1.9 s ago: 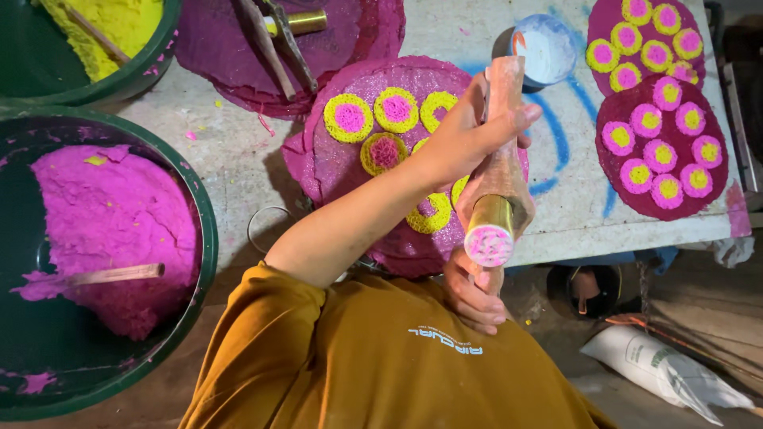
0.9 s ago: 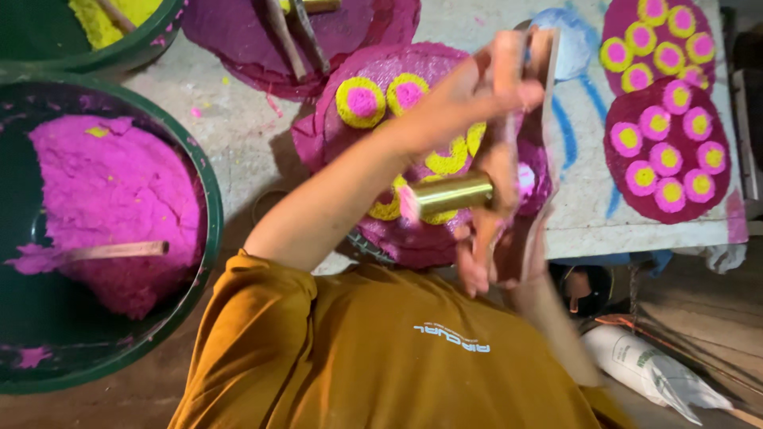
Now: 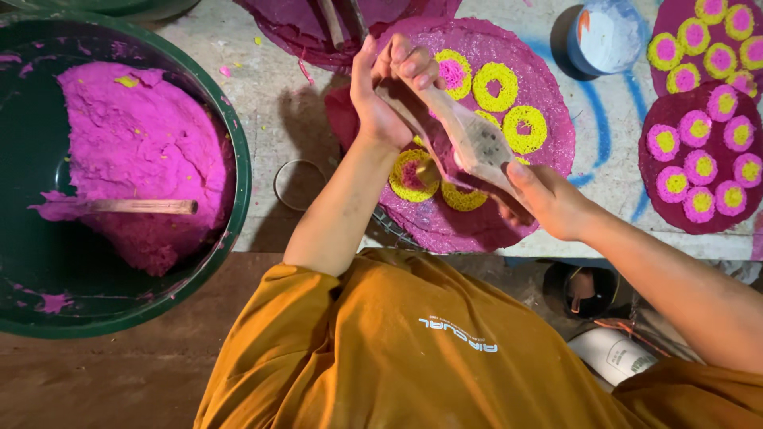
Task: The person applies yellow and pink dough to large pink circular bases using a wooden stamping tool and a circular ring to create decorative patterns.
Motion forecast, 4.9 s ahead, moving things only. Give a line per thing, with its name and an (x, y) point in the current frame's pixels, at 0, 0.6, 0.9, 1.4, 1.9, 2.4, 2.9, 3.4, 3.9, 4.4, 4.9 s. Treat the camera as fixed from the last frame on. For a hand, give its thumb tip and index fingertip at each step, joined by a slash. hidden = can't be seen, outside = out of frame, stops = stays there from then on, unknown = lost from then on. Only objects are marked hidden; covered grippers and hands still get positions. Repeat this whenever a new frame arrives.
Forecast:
pink-stained wooden dough press with brass nozzle: (467, 145) (521, 158) (516, 158) (541, 119) (520, 110) (552, 147) (558, 137) (552, 101) (537, 86) (502, 67) (480, 22)
left hand: (360, 33)/(389, 58) (447, 45)/(464, 62) (446, 48)/(461, 68) outside/(494, 5) outside/(479, 8) (509, 30)/(515, 45) (523, 21)/(531, 43) outside/(527, 8) outside outside outside
right hand: (510, 168)/(497, 207) (567, 182)/(550, 224) (561, 183)/(541, 223) (594, 145)/(565, 189) (562, 135)/(545, 167) (606, 166)/(582, 209) (603, 161)/(582, 198) (600, 127)/(581, 157) (589, 107)/(555, 141) (550, 84)/(537, 107) (532, 49)/(524, 83)

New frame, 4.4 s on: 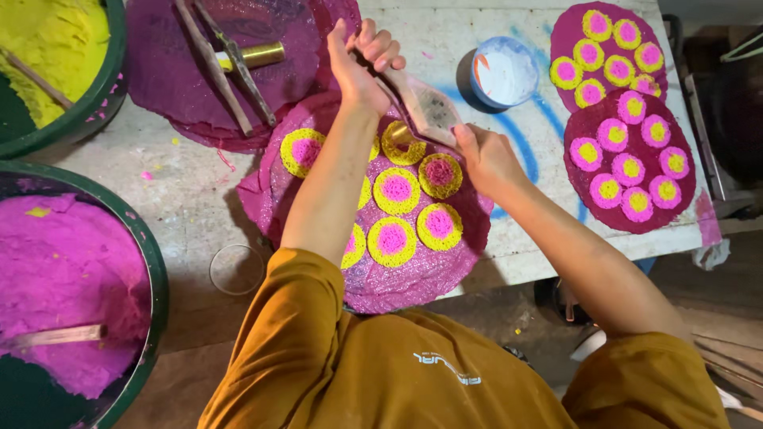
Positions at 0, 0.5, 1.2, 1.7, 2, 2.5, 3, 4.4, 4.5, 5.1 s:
pink-stained wooden dough press with brass nozzle: (426, 112) (389, 82) (294, 32) (303, 57) (303, 57) (303, 57) (303, 57) (303, 57) (303, 57) (291, 51)
round pink mat with yellow dough rings: (379, 197) (379, 197) (379, 197) (379, 197) (397, 222) (414, 223) (608, 257) (589, 227) stops
left hand: (343, 24)/(363, 49) (260, 1)/(300, 4) (207, 307)/(213, 302) (296, 265)/(294, 238) (310, 263)/(299, 230) (323, 219)/(321, 206) (511, 193)/(520, 176) (263, 298)/(249, 279) (256, 307)/(246, 294) (234, 314)/(228, 311)
right hand: (462, 127)/(461, 145) (430, 104)/(438, 131) (297, 42)/(315, 27) (502, 167)/(504, 161) (490, 205)/(496, 201) (491, 195)/(492, 193) (677, 222)/(670, 222) (436, 186)/(434, 177) (372, 162)/(371, 155) (246, 96)/(248, 35)

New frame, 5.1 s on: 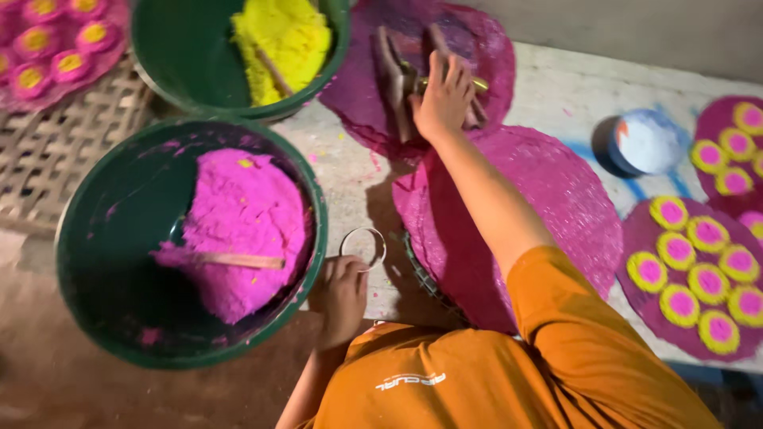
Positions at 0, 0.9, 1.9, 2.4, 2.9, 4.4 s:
pink-stained wooden dough press with brass nozzle: (451, 76) (500, 356) (290, 370) (271, 281) (106, 273) (203, 229)
thin circular shaping ring: (362, 249) (499, 240) stops
pink-stained wooden spatula: (236, 260) (236, 260) (236, 260) (236, 260) (287, 243) (375, 195)
left hand: (367, 275)/(365, 271) (587, 370)/(578, 332) outside (251, 357)/(252, 345) (133, 304)/(105, 290) (199, 252)/(163, 222)
right hand: (414, 103)/(437, 55) (671, 421)/(631, 356) (622, 415)/(620, 391) (284, 290)/(223, 308) (274, 260)/(232, 237) (330, 238)/(313, 227)

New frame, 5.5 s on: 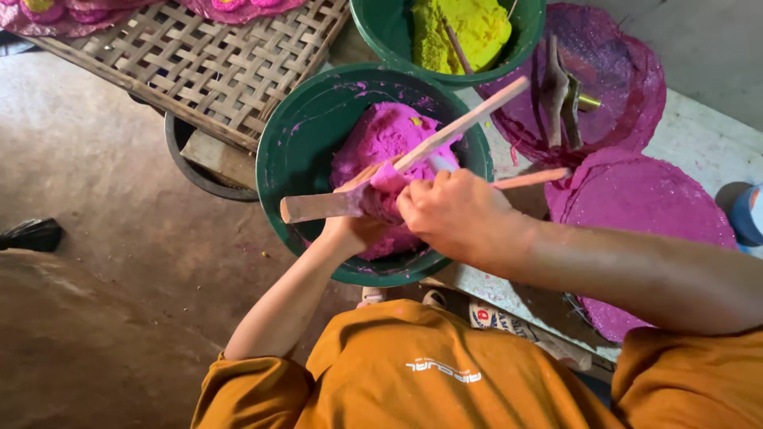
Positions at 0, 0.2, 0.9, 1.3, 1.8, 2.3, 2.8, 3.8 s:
pink-stained wooden dough press with brass nozzle: (381, 185) (340, 172) (342, 172) (336, 160) (348, 160) (327, 117) (344, 111) (652, 321)
pink-stained wooden spatula: (483, 187) (543, 176) (551, 180) (533, 173) (501, 177) (403, 206) (411, 201) (448, 202)
left hand: (401, 201)/(397, 165) (363, 196)/(358, 159) (370, 191)/(357, 137) (364, 174)/(344, 130) (373, 174)/(361, 126) (350, 133)/(334, 102) (357, 134)/(342, 97) (583, 315)/(590, 291)
right hand: (420, 202)/(423, 194) (491, 195)/(477, 187) (497, 201)/(483, 190) (474, 187)/(459, 175) (449, 181)/(433, 164) (423, 221)/(411, 193) (428, 216)/(421, 192) outside

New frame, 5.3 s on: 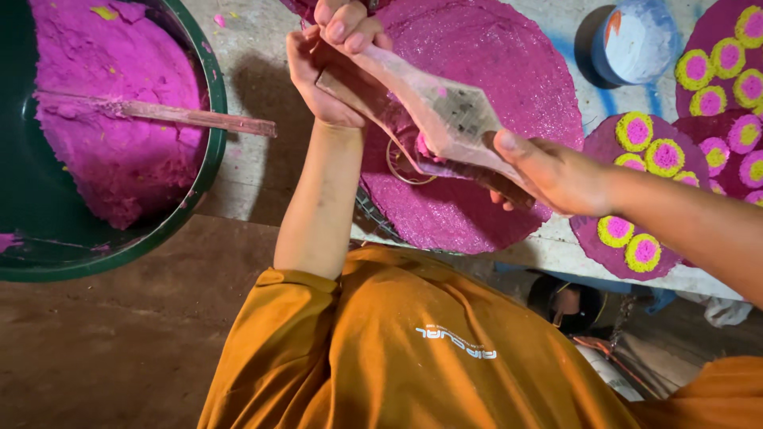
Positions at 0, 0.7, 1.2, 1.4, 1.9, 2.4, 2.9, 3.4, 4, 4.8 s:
pink-stained wooden dough press with brass nozzle: (444, 125) (450, 109) (550, 146) (601, 160) (624, 157) (471, 91) (436, 69) (415, 54) (572, 84) (621, 231)
thin circular shaping ring: (412, 160) (412, 160) (412, 160) (419, 152) (405, 89) (402, 100) (402, 100) (402, 100) (395, 95) (426, 58)
left hand: (309, 37)/(324, 29) outside/(349, 17) (414, 107)/(435, 55) (409, 190)/(427, 96) (411, 132)/(406, 33) outside outside outside (391, 102)/(392, 17) (480, 145)/(515, 41)
right hand: (510, 135)/(493, 192) (499, 127)/(486, 168) (622, 167)/(560, 202) (691, 211)/(571, 204) (703, 216)/(580, 200) (526, 103)/(498, 156) (481, 76)/(484, 131) (459, 71)/(467, 118) (632, 125)/(550, 143) (603, 288)/(568, 250)

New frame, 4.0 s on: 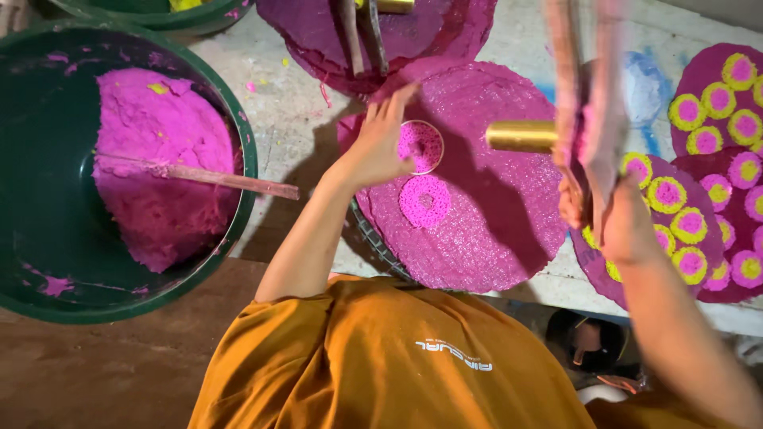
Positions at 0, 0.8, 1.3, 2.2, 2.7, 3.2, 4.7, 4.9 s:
pink-stained wooden dough press with brass nozzle: (582, 137) (639, 275) outside (27, 307) outside outside (25, 134) (15, 175)
thin circular shaping ring: (417, 147) (445, 114) stops
pink-stained wooden spatula: (209, 178) (209, 178) (209, 178) (146, 181) (112, 182) outside (75, 149) (107, 157)
left hand: (414, 153)/(415, 83) (497, 191)/(526, 101) outside/(531, 412) (23, 355)/(117, 315) outside outside (39, 152)/outside (69, 188)/(34, 132)
right hand: (641, 175)/(565, 189) (625, 331)/(588, 291) outside/(611, 382) (94, 113)/(92, 166) (175, 198)/(134, 145) (60, 191)/outside (108, 155)/(104, 136) (93, 184)/(95, 171)

